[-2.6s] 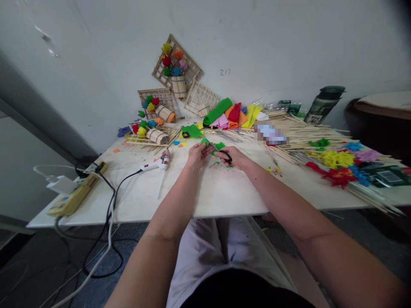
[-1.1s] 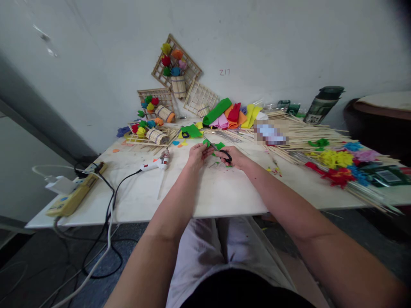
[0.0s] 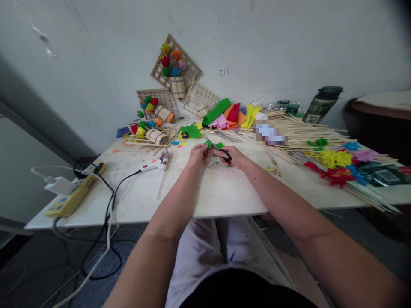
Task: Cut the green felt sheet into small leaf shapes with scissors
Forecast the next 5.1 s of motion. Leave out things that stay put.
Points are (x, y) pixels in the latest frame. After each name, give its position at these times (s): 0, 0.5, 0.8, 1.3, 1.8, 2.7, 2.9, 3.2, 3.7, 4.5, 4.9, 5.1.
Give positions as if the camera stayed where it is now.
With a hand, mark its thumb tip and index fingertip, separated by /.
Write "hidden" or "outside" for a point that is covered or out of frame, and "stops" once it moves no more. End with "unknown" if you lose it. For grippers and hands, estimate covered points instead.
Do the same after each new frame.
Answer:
black-handled scissors: (220, 151) (220, 151) (220, 151) (220, 151) (220, 152) (220, 152) (219, 151) (219, 151) (220, 151) (222, 149) (233, 138) (233, 141)
small green felt leaf piece: (208, 144) (207, 144) (208, 144) (208, 145) (207, 145) (209, 145) (208, 144) (209, 144) (209, 145) (206, 146) (216, 148) (218, 150)
left hand: (210, 144)/(206, 146) (209, 143)/(205, 146) (210, 144)/(207, 146) (210, 143)/(207, 146) (209, 143)/(206, 146) (209, 145)/(207, 146) (209, 145)/(206, 146) (211, 144)/(208, 146) (210, 144)/(207, 146) (208, 145)/(205, 145) (223, 149)/(219, 150) (226, 152)/(221, 152)
right hand: (213, 153)/(216, 155) (212, 154)/(216, 156) (212, 153)/(216, 156) (212, 153)/(216, 156) (213, 155)/(216, 156) (212, 154)/(216, 156) (212, 154)/(217, 156) (212, 153)/(217, 156) (212, 153)/(216, 156) (215, 153)/(220, 155) (225, 138)/(230, 143) (225, 139)/(229, 144)

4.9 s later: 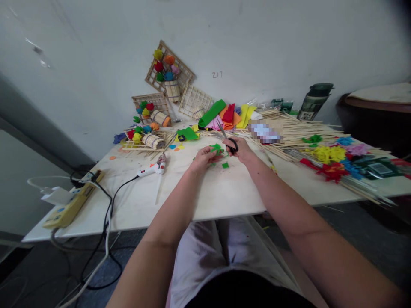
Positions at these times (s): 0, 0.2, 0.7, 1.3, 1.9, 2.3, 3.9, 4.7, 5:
black-handled scissors: (228, 139) (228, 142) (227, 145) (227, 146) (223, 146) (222, 147) hidden hidden (222, 145)
small green felt leaf piece: (213, 150) (214, 151) (214, 153) (197, 158) hidden hidden hidden hidden hidden
left hand: (219, 151)/(215, 151) (223, 154)/(217, 153) (216, 152)/(214, 154) (197, 157)/(196, 155) (211, 157)/(213, 153) (206, 156)/(209, 154) (201, 156)/(206, 149) (207, 149)/(204, 146) (213, 150)/(207, 144)
right hand: (221, 140)/(226, 144) (221, 141)/(225, 145) (219, 147)/(221, 146) (221, 151)/(221, 146) (219, 152)/(219, 147) (218, 153)/(218, 148) unknown

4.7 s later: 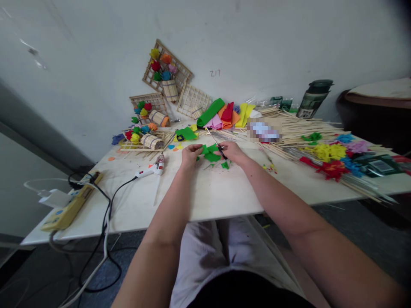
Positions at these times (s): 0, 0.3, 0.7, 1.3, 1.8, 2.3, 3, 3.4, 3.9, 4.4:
black-handled scissors: hidden (221, 145) (220, 145) (219, 146) (213, 152) stops
left hand: (206, 149)/(202, 146) (211, 149)/(206, 144) (215, 151)/(210, 146) (205, 143)/(200, 147) (200, 144)/(197, 144) stops

